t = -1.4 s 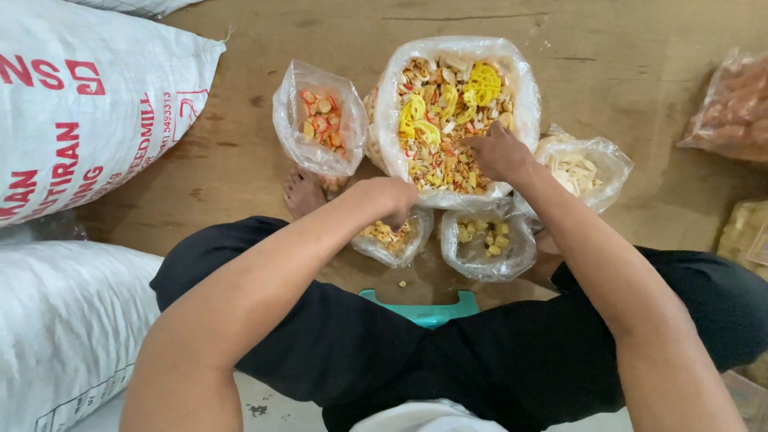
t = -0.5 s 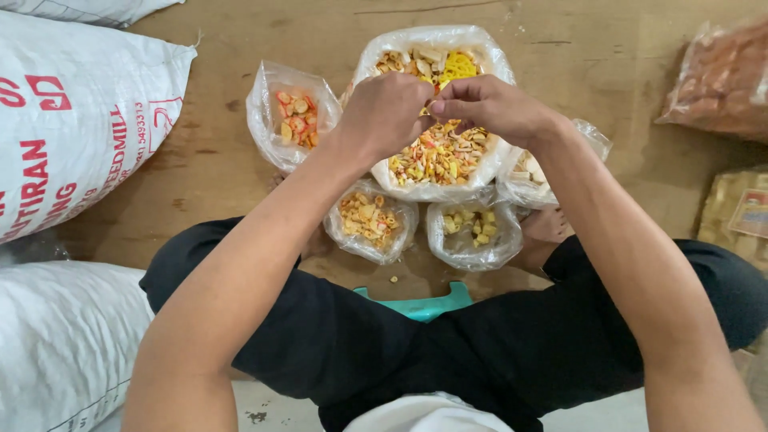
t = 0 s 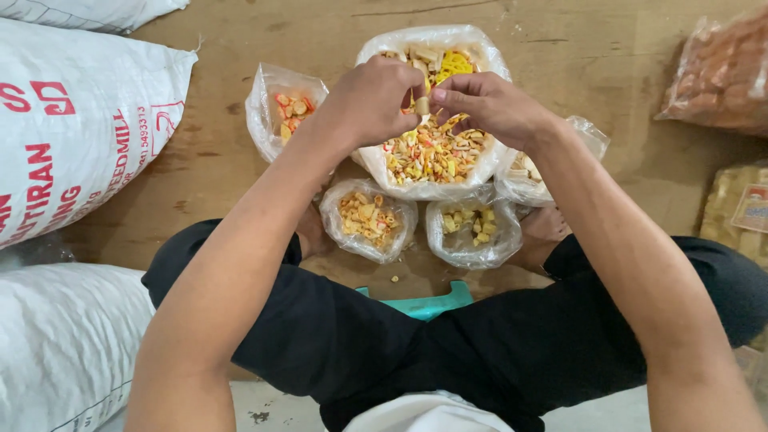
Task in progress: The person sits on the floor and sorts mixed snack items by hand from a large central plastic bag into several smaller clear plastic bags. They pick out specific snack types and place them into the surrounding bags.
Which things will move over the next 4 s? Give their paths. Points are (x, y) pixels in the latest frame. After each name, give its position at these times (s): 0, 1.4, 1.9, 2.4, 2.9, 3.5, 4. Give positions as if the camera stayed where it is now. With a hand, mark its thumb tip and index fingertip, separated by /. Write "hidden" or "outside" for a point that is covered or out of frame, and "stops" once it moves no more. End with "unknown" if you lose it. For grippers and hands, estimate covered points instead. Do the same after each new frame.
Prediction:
left hand: (416, 118)/(411, 108) (369, 172)/(372, 178) (384, 193)/(376, 199) (374, 204)/(367, 195) (359, 138)/(355, 142) (358, 136)/(362, 142) (395, 145)/(401, 140)
right hand: (432, 97)/(431, 110) (405, 169)/(401, 161) (389, 185)/(389, 179) (445, 157)/(435, 144) (399, 154)/(391, 147) (407, 152)/(409, 148) (545, 163)/(559, 165)

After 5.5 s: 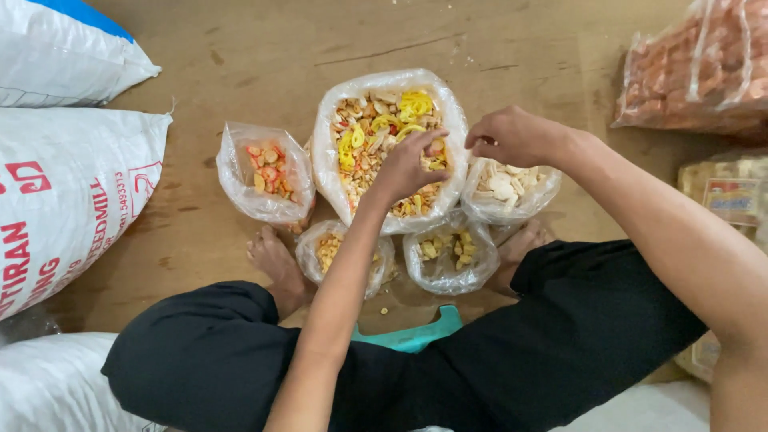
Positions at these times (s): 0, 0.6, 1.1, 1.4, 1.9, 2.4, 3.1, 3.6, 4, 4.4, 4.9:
white cracker piece: hidden hidden hidden (409, 150) (469, 163) hidden hidden hidden hidden hidden hidden
left hand: (448, 182)/(448, 134) (442, 157)/(440, 144) (411, 165)/(409, 153) (406, 162)/(404, 158) (471, 175)/(463, 164) (403, 191)/(395, 179) (362, 161)/(359, 157) (378, 175)/(375, 160) (365, 180)/(363, 165) (361, 186)/(358, 172) (242, 162)/(238, 152)
right hand: (472, 150)/(473, 149) (462, 164)/(458, 141) (510, 180)/(506, 158) (497, 178)/(488, 158) (468, 169)/(468, 160) (486, 150)/(477, 140) (435, 144)/(430, 139) (429, 152)/(430, 144) (360, 164)/(367, 163) (358, 181)/(365, 181) (392, 156)/(398, 153)

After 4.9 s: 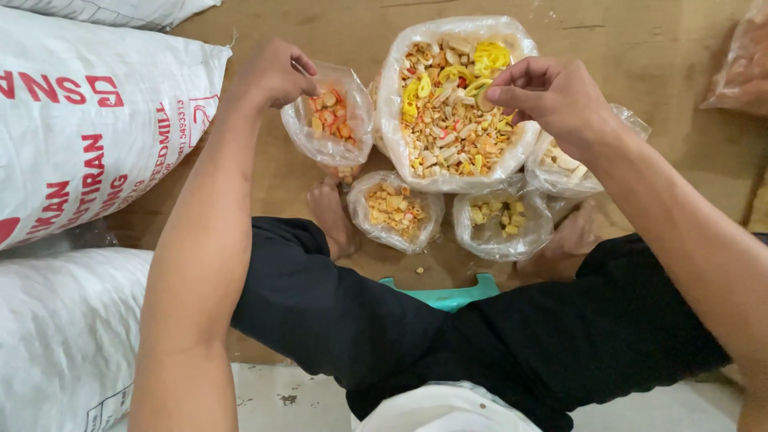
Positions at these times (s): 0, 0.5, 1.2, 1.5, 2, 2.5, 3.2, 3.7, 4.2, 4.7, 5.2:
round tan cracker: (486, 98) (455, 108) (369, 90) hidden hidden hidden hidden hidden hidden hidden hidden
left hand: (317, 94)/(313, 83) (438, 127)/(465, 69) (362, 109)/(371, 92) (318, 120)/(315, 93) (347, 135)/(333, 120) (343, 127)/(329, 120) (433, 121)/(427, 103) (347, 96)/(351, 102) (355, 115)/(359, 113) (359, 115)/(360, 115) (429, 148)/(407, 126)
right hand: (486, 96)/(492, 94) (458, 112)/(465, 115) (511, 95)/(511, 91) (491, 130)/(489, 123) (480, 143)/(462, 133) (469, 128)/(449, 124) (443, 109)/(440, 117) (424, 157)/(413, 149) (413, 171)/(411, 161) (424, 161)/(423, 144) (438, 142)/(448, 129)

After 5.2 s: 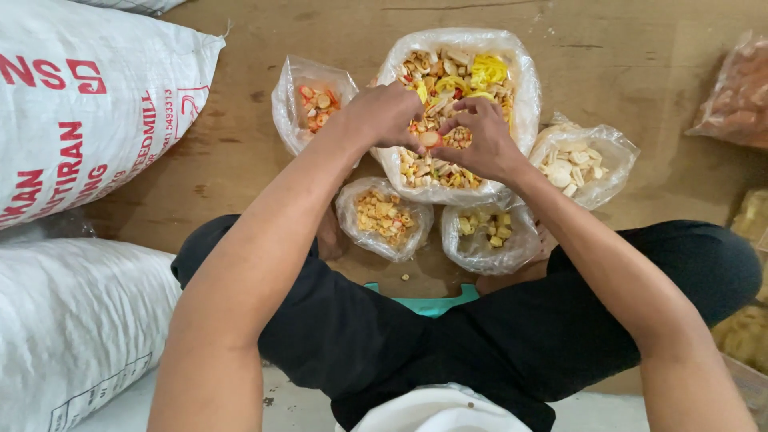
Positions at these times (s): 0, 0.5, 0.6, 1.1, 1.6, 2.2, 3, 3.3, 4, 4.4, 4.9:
red-rimmed round cracker: hidden (439, 142) (439, 142) (436, 141) (441, 135) (444, 126) (417, 128) hidden hidden hidden hidden
left hand: (423, 159)/(402, 136) (427, 158)/(425, 144) (425, 158)/(424, 145) (413, 165)/(415, 136) (342, 124)/(346, 115) (423, 134)/(480, 101) (401, 127)/(410, 121) (333, 111)/(339, 104) (362, 137)/(359, 122) (367, 137)/(368, 124) (436, 128)/(404, 135)
right hand: (432, 153)/(443, 141) (440, 160)/(448, 138) (441, 159)/(447, 138) (440, 158)/(446, 135) (445, 149)/(451, 129) (448, 139)/(454, 121) (443, 147)/(443, 129) (449, 142)/(450, 129) (408, 166)/(408, 157) (408, 167)/(407, 162) (443, 150)/(445, 141)

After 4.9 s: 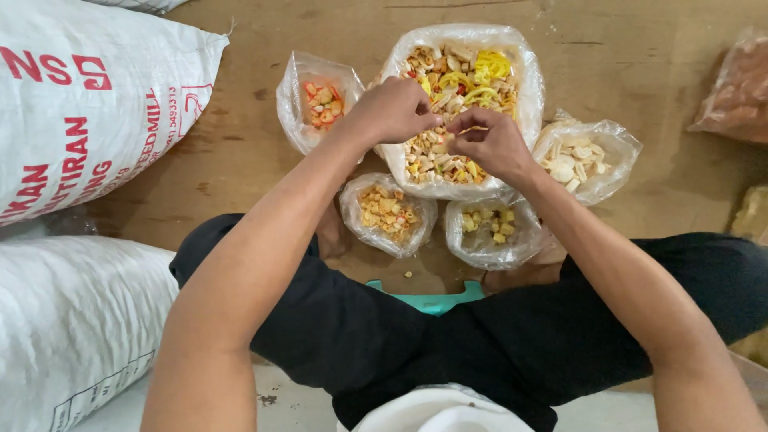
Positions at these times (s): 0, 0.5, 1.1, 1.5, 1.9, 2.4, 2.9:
left hand: (441, 121)/(409, 128) (480, 128)/(473, 124) (427, 205)/(433, 188) (469, 162)/(463, 163) (391, 204)/(395, 190) (376, 161)/(380, 154) (381, 160)/(386, 155)
right hand: (447, 143)/(449, 135) (477, 143)/(483, 115) (490, 166)/(497, 142) (482, 154)/(490, 129) (472, 140)/(466, 122) (450, 159)/(453, 147) (467, 156)/(467, 147)

